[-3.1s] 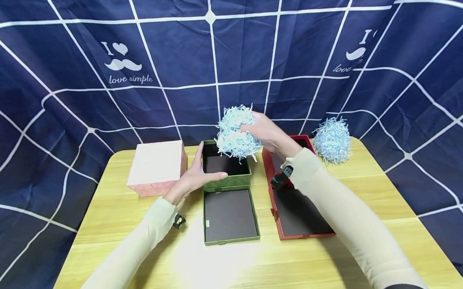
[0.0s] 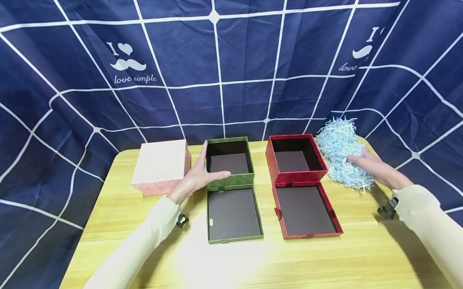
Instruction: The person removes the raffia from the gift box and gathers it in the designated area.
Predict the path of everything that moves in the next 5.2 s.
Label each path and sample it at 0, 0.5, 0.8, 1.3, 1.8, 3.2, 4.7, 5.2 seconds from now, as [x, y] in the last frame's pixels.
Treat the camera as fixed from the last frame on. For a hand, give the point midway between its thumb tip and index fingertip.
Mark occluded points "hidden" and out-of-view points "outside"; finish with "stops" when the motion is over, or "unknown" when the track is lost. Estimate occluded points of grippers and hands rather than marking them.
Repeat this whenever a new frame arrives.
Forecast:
left hand: [224, 155] [223, 156] [223, 157] [217, 160] [207, 158] [140, 160] [147, 160] [148, 160]

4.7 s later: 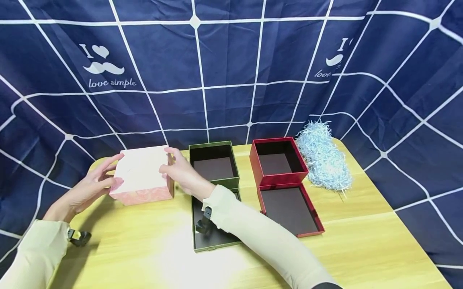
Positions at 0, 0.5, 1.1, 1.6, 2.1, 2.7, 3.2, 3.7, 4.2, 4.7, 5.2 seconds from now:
pink gift box lid: [142, 170] [141, 170] [140, 170] [138, 168] [134, 166] [128, 167] [123, 170] [116, 191] [128, 220] [139, 228] [140, 231]
left hand: [127, 167] [128, 167] [126, 168] [124, 165] [114, 158] [99, 176] [95, 184] [95, 204] [98, 218] [110, 230] [115, 234]
right hand: [167, 160] [166, 163] [165, 163] [165, 161] [166, 158] [165, 169] [168, 169] [170, 187] [171, 203] [175, 225] [172, 229]

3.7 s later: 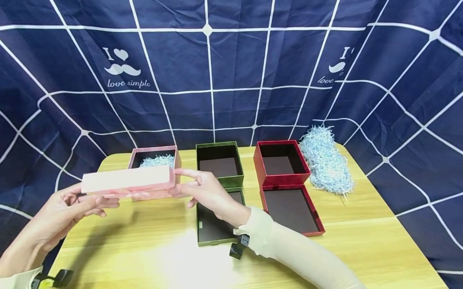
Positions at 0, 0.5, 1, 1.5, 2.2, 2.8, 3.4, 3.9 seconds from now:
pink gift box lid: [129, 181] [138, 210] [148, 218] [148, 222] stops
left hand: [109, 193] [111, 207] [121, 219] [124, 224] [127, 227] [124, 221] [118, 180] [136, 166]
right hand: [178, 181] [178, 196] [181, 217] [178, 222] [180, 224] [174, 215] [169, 171] [158, 153]

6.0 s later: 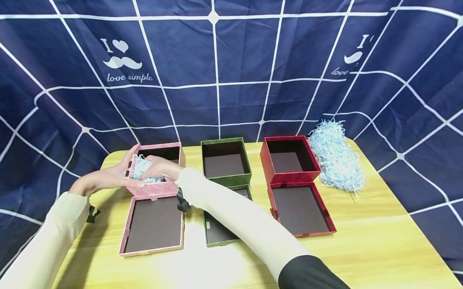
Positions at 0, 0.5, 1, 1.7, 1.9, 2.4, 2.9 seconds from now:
light blue raffia bundle: [145, 169] [145, 166] [149, 160] [168, 144] [178, 141] [219, 132] [263, 134]
right hand: [147, 172] [149, 163] [156, 150] [174, 135] [184, 130] [227, 120] [274, 121]

